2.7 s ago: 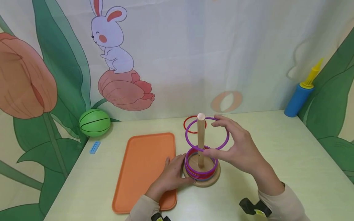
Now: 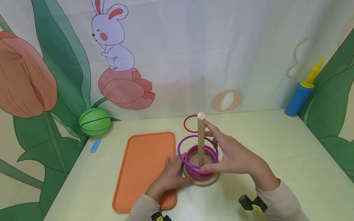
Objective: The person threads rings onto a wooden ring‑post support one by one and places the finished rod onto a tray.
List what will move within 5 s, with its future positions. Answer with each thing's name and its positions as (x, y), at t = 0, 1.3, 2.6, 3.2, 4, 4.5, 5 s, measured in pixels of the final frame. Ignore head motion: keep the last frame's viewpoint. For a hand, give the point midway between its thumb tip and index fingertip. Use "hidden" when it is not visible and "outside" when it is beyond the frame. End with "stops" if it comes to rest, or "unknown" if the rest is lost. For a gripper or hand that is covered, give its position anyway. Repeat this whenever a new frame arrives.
red ring: (195, 123) (195, 123) (195, 123) (195, 123) (206, 130) (210, 135) (211, 135)
right hand: (199, 141) (201, 148) (203, 147) (208, 136) (205, 137) (210, 140) (211, 141)

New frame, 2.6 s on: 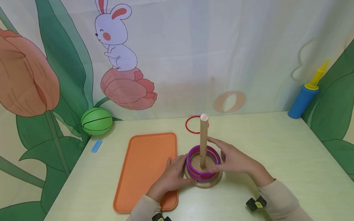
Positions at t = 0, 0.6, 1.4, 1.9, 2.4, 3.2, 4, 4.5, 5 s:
red ring: (197, 124) (197, 124) (208, 131) (212, 136) (213, 137) (213, 136) (229, 104) (212, 121) (207, 134)
right hand: (205, 148) (210, 137) (207, 138) (212, 141) (213, 143) (212, 141) (233, 117) (220, 134) (216, 150)

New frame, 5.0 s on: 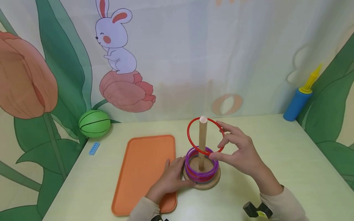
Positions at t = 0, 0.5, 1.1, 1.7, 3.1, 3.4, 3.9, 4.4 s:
red ring: (206, 136) (201, 148) (201, 158) stops
left hand: (192, 163) (192, 165) (192, 165) (192, 164) (192, 163) (185, 160) (137, 140) (127, 154)
right hand: (214, 151) (210, 163) (208, 168) (206, 168) (204, 148) (199, 142) stops

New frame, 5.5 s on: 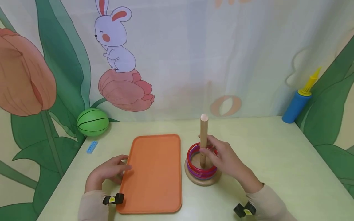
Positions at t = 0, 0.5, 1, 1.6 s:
purple ring: (202, 160) (211, 155) (209, 156) (208, 157)
red ring: (203, 157) (212, 151) (210, 152) (209, 153)
wooden ring post with stacked rings: (203, 157) (212, 150) (211, 150) (210, 152)
orange tray: (152, 172) (160, 170) (173, 171) (188, 173)
left hand: (135, 159) (142, 157) (151, 161) (164, 160)
right hand: (198, 142) (207, 135) stops

